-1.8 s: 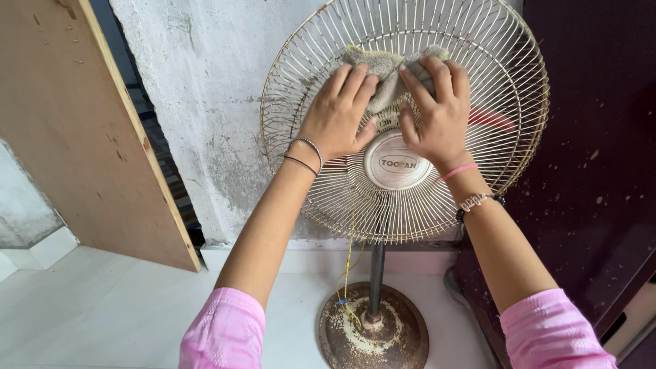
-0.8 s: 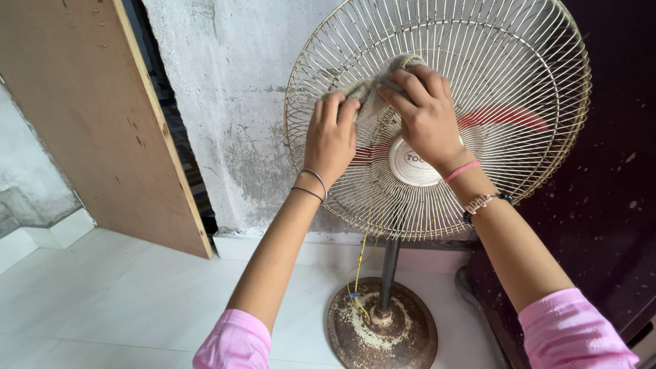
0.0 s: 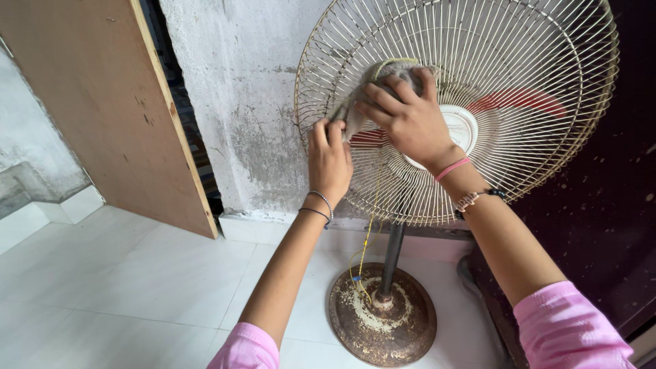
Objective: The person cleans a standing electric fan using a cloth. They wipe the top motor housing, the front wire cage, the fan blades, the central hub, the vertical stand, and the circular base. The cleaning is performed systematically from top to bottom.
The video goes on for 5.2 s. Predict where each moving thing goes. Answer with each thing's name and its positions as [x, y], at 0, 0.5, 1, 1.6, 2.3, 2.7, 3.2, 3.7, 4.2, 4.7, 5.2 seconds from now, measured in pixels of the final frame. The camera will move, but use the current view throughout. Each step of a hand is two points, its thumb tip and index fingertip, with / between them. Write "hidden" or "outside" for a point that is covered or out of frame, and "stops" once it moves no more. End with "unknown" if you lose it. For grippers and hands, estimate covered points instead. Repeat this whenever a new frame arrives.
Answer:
grey cleaning cloth with yellow edge: [373, 92] [394, 108] [452, 74] [396, 115] [379, 151] [383, 154] [362, 179] [391, 193] [411, 201] [419, 221] [480, 192]
left hand: [344, 143]/[339, 124] [373, 151]/[375, 130] [416, 89]/[431, 66] [370, 129]/[378, 115] [353, 160]/[358, 145] [365, 163]/[375, 153] [340, 184]/[347, 174] [367, 198]/[369, 188] [382, 209]/[388, 198] [390, 224]/[396, 215] [446, 207]/[449, 201]
right hand: [380, 118]/[359, 101] [402, 120]/[393, 107] [458, 104]/[470, 73] [409, 138]/[404, 119] [382, 172]/[379, 156] [377, 184]/[383, 166] [361, 201]/[361, 188] [401, 211]/[393, 196] [424, 218]/[417, 206] [431, 237]/[421, 222] [492, 207]/[485, 194]

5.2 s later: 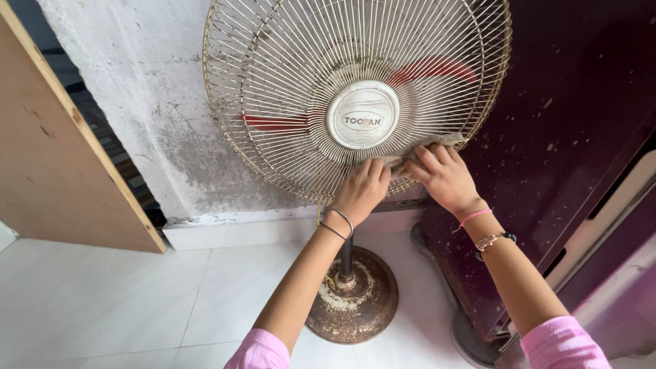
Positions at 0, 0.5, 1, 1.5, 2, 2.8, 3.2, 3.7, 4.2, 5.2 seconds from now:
grey cleaning cloth with yellow edge: [406, 159] [432, 156] [482, 52] [466, 33] outside outside [358, 15] outside [359, 55] [380, 115]
left hand: [377, 179]/[380, 172] [403, 178]/[407, 172] [465, 55]/[466, 47] [440, 36]/[436, 32] outside outside [326, 46]/[335, 22] [287, 32]/outside [339, 87]/[343, 72] [360, 132]/[362, 118]
right hand: [418, 172]/[410, 160] [443, 170]/[435, 158] [479, 83]/[490, 57] [477, 66]/[475, 45] outside outside [382, 34]/[369, 3] [343, 19]/outside [379, 79]/[370, 55] [397, 135]/[391, 110]

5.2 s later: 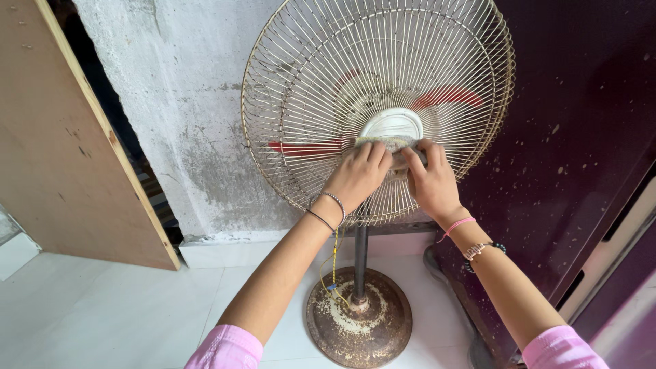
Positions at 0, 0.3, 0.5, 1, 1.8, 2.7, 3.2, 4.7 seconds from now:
grey cleaning cloth with yellow edge: [396, 151] [391, 170] [387, 154] [377, 185] [363, 213] [362, 223] [335, 205] [348, 225]
left hand: [377, 165]/[379, 154] [370, 187]/[374, 178] [364, 170]/[368, 158] [356, 197]/[359, 186] [339, 223]/[340, 216] [338, 236]/[342, 228] [314, 212]/[313, 207] [322, 232]/[325, 224]
right hand: [410, 169]/[405, 147] [408, 189]/[397, 170] [412, 178]/[399, 156] [396, 204]/[384, 182] [386, 228]/[371, 214] [384, 237]/[373, 221] [357, 221]/[343, 206] [367, 242]/[352, 228]

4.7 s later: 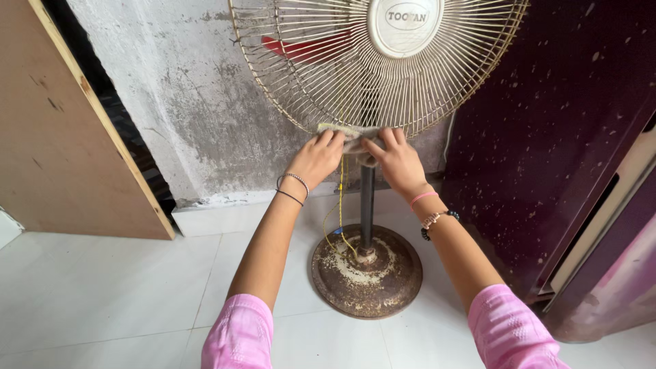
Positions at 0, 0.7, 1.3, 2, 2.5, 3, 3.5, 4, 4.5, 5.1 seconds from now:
grey cleaning cloth with yellow edge: [358, 140] [413, 85] [406, 127] [372, 139] [352, 146] [309, 101] [327, 122] [360, 139] [406, 123] [455, 122]
left hand: [329, 151]/[332, 143] [393, 116]/[398, 103] [383, 145]/[385, 139] [348, 154]/[350, 147] [331, 156]/[334, 149] [289, 107]/[292, 100] [302, 139]/[305, 130] [337, 150]/[337, 146] [379, 153]/[379, 142] [437, 143]/[438, 138]
right hand: [380, 157]/[363, 141] [437, 95]/[426, 71] [429, 136]/[418, 124] [396, 155]/[387, 143] [374, 163]/[364, 148] [333, 129]/[320, 108] [350, 140]/[346, 123] [383, 151]/[372, 142] [431, 129]/[421, 118] [460, 126]/[469, 111]

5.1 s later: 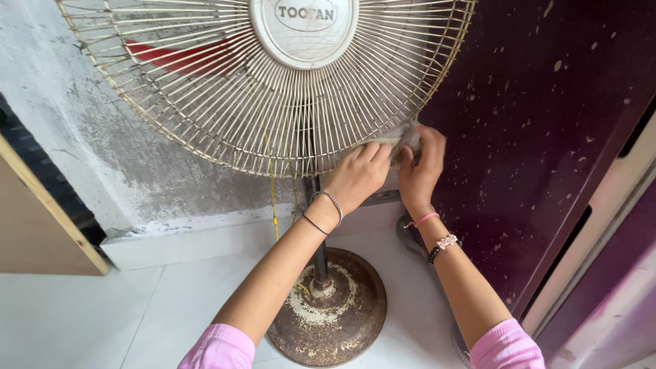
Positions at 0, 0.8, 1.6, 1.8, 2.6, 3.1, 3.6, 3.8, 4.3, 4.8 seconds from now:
grey cleaning cloth with yellow edge: [399, 141] [434, 104] [376, 155] [344, 137] [241, 135] [206, 136] [251, 142] [259, 162] [284, 157] [296, 182]
left hand: [378, 166]/[380, 159] [411, 140]/[414, 133] [351, 182]/[348, 177] [322, 164]/[322, 158] [211, 152]/[213, 141] [167, 144]/[170, 138] [211, 163]/[214, 152] [225, 177]/[227, 171] [255, 184]/[257, 175] [270, 195]/[269, 192]
right hand: [407, 146]/[415, 128] [446, 114]/[451, 95] [388, 170]/[384, 158] [367, 149]/[360, 136] [271, 160]/[253, 145] [240, 171]/[212, 151] [278, 163]/[258, 150] [292, 183]/[274, 173] [321, 172]/[307, 162] [329, 198]/[316, 188]

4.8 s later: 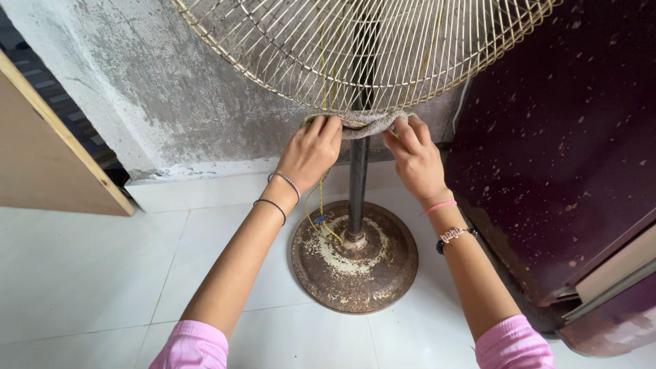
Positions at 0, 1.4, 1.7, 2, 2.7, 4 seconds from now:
grey cleaning cloth with yellow edge: [364, 123] [371, 93] [372, 89] [370, 96] [372, 107] [357, 169]
left hand: [333, 137]/[332, 133] [370, 116]/[357, 87] [365, 118]/[364, 104] [363, 118]/[358, 91] [369, 132]/[362, 112] [364, 195]/[349, 175]
right hand: [401, 144]/[387, 131] [381, 112]/[381, 103] [378, 108]/[372, 100] [381, 114]/[373, 106] [379, 122]/[383, 110] [374, 185]/[377, 165]

